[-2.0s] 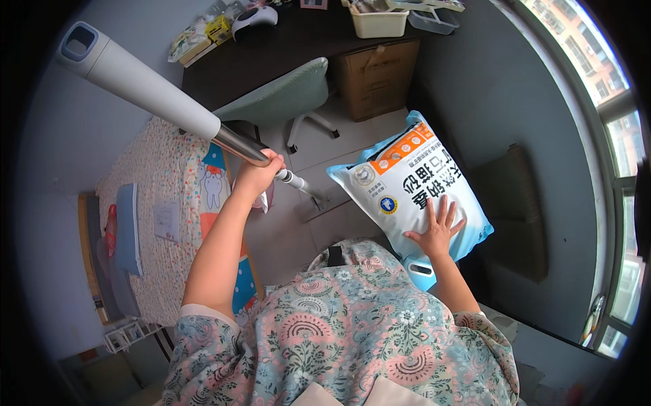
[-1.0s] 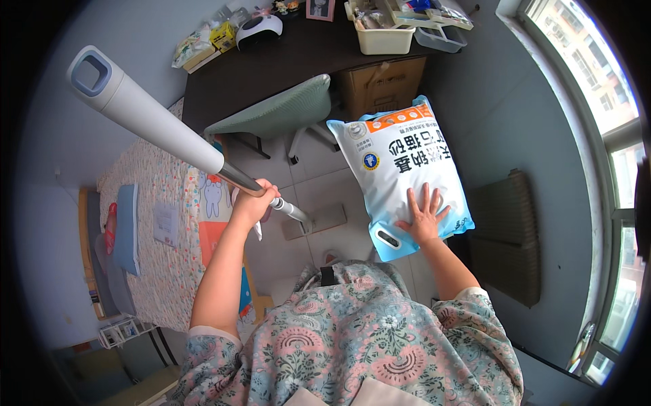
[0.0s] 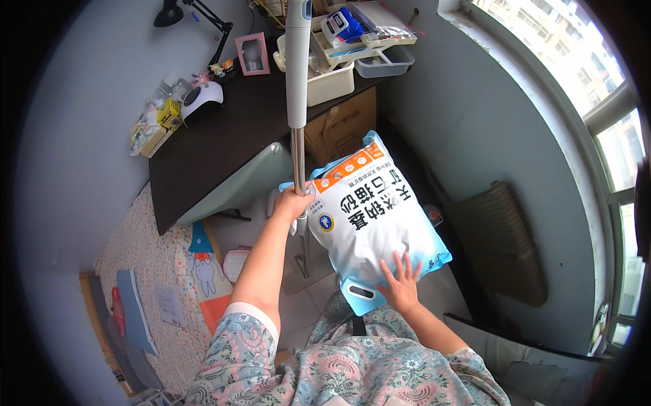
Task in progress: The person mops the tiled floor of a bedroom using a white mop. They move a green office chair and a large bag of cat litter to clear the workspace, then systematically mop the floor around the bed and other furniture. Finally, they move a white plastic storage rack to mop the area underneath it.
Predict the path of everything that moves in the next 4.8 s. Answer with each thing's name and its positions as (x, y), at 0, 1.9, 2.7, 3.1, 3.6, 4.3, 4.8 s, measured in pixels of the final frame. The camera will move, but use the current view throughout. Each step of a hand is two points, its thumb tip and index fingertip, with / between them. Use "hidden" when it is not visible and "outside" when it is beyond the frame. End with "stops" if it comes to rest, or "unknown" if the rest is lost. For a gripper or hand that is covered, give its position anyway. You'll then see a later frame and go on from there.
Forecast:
white flat mop with steel shaft: (300, 183) (332, 232) (347, 223) (309, 245) (267, 359) (337, 372) (375, 351)
white and blue cat litter bag: (371, 218) (390, 184) (398, 178) stops
green wheeled suitcase: (328, 168) hidden hidden (352, 193) (401, 215) stops
crumpled white tissue: (293, 226) hidden hidden hidden hidden outside outside
left hand: (312, 196)/(308, 181) (335, 251)/(331, 237) (346, 238)/(344, 215) (317, 257)/(309, 254) (257, 356)/(248, 357) outside outside/(351, 405)
right hand: (380, 290)/(383, 260) (383, 222)/(408, 187) (378, 220)/(400, 189) (391, 219)/(407, 194) (309, 308)/(308, 310) (359, 323)/(358, 323) (404, 314)/(402, 312)

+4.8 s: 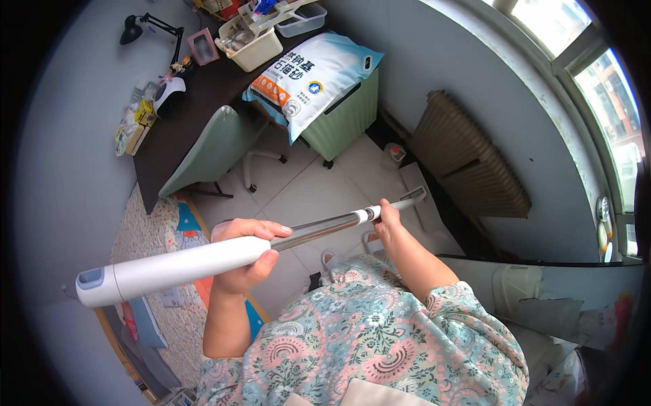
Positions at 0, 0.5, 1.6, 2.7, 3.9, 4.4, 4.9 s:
white flat mop with steel shaft: (336, 223) (330, 213) (366, 173) (350, 258) (401, 248) (423, 235) (416, 205)
crumpled white tissue: (241, 266) (268, 261) hidden hidden (338, 337) (364, 281) (322, 136)
left hand: (275, 251)/(265, 236) (266, 244)/(260, 226) (340, 200)/(335, 179) (295, 335)/(296, 320) (335, 317)/(336, 303) (366, 264)/(356, 198) (303, 145)/(297, 142)
right hand: (378, 201)/(378, 203) (368, 191)/(366, 194) (379, 155)/(377, 157) (376, 219)/(379, 220) (408, 220)/(416, 220) (434, 220)/(431, 223) (431, 212)/(427, 212)

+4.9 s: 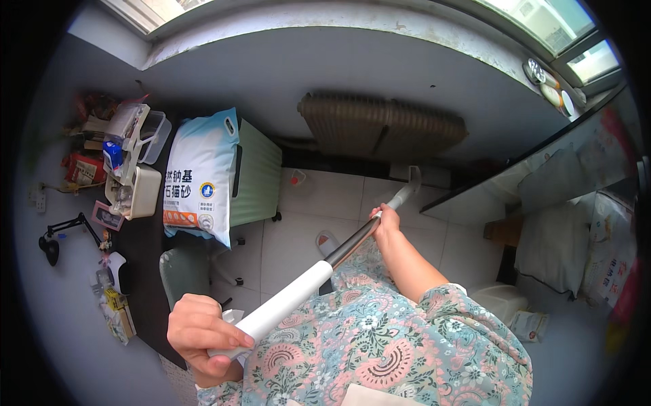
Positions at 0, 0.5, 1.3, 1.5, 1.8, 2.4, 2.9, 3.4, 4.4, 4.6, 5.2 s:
white flat mop with steel shaft: (359, 236) (352, 192) (416, 166) (419, 167) (405, 162) (344, 202) (298, 250) (353, 258) (385, 371) (374, 399) (345, 391)
crumpled white tissue: (232, 318) hidden hidden hidden hidden (206, 210) (150, 316) (344, 338) hidden hidden outside
left hand: (228, 351)/(223, 332) (219, 199)/(226, 196) (346, 145)/(351, 133) (352, 140)/(352, 139) (318, 121)/(310, 145) (183, 216)/(190, 237) (126, 337)/(143, 338) (336, 314)/(329, 304) outside outside outside
right hand: (383, 202)/(380, 205) (384, 182)/(379, 186) (440, 174)/(433, 177) (437, 175)/(436, 179) (421, 174)/(425, 178) (373, 197)/(377, 202) (330, 222)/(336, 227) (360, 222)/(356, 229) (369, 318)/(370, 319) (355, 352)/(356, 350) (325, 353)/(326, 342)

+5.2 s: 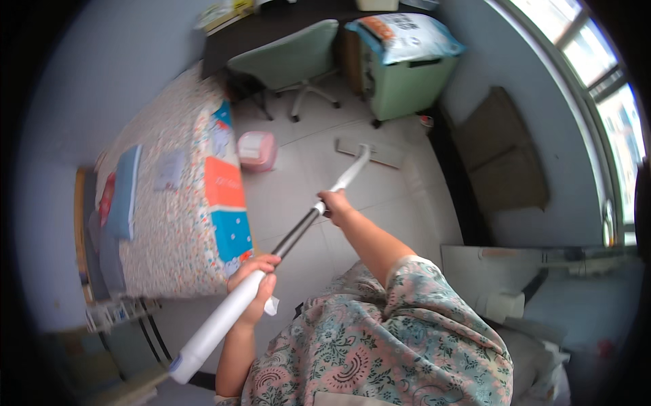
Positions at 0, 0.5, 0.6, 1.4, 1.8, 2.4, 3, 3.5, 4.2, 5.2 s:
white flat mop with steel shaft: (303, 225) (300, 196) (296, 205) (260, 266) (271, 232) (201, 312) (190, 261) (208, 251) (242, 164) (223, 296)
crumpled white tissue: (271, 306) (271, 265) (259, 279) (216, 348) (242, 301) (172, 366) (154, 306) (149, 290) (199, 211) (164, 362)
left hand: (273, 277)/(270, 270) (273, 225)/(273, 219) (263, 238)/(262, 232) (216, 325)/(212, 314) (237, 274)/(231, 266) (161, 354)/(160, 348) (146, 299)/(144, 295) (142, 285)/(141, 283) (198, 196)/(193, 189) (158, 347)/(157, 336)
right hand: (319, 194)/(328, 193) (310, 178)/(324, 172) (305, 187)/(319, 180) (286, 224)/(290, 227) (284, 209)/(302, 197) (232, 268)/(241, 263) (216, 234)/(223, 233) (247, 223)/(258, 221) (260, 148)/(271, 143) (254, 262)/(282, 260)

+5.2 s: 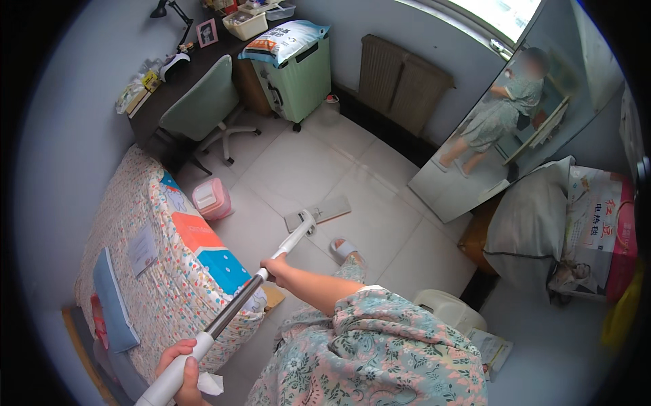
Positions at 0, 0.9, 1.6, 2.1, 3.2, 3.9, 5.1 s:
white flat mop with steel shaft: (246, 291) (262, 253) (214, 303) (240, 309) (211, 251) (268, 225) (226, 241)
crumpled white tissue: (211, 384) (194, 327) (193, 388) (192, 387) (193, 276) (191, 278) (119, 295)
left hand: (194, 361)/(188, 349) (187, 309)/(179, 287) (172, 387)/(166, 382) (170, 383)/(170, 379) (172, 263)/(162, 269) (155, 278)/(138, 278) (86, 268)/(91, 266)
right hand: (260, 263)/(284, 253) (279, 234)/(299, 228) (225, 282)/(241, 267) (263, 277)/(288, 265) (211, 254)/(229, 246) (286, 212)/(287, 219) (267, 220)/(268, 222)

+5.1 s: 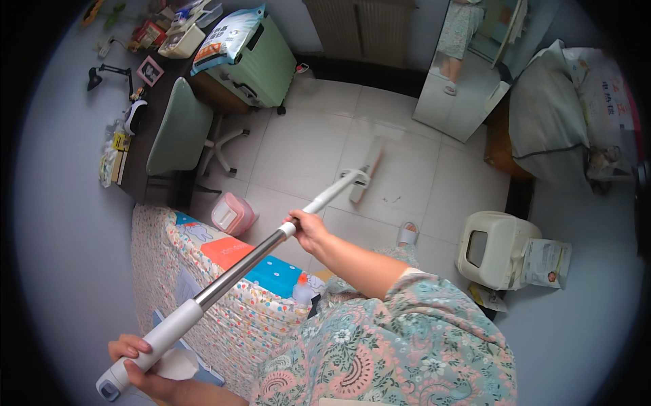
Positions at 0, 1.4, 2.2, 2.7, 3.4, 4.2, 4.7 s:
white flat mop with steel shaft: (259, 252) (525, 179) (486, 193) (419, 235) (414, 241) (387, 354) (389, 321)
crumpled white tissue: (176, 364) hidden hidden hidden (343, 370) outside hidden
left hand: (132, 356)/(136, 350) (565, 185)/(558, 177) (516, 240)/(532, 240) (320, 336)/(348, 344) (332, 397)/(297, 353) outside outside
right hand: (293, 210)/(294, 211) (507, 172)/(506, 177) (473, 180)/(468, 182) (424, 212)/(419, 216) (420, 206)/(417, 210) (392, 285)/(391, 286) (390, 262)/(392, 253)

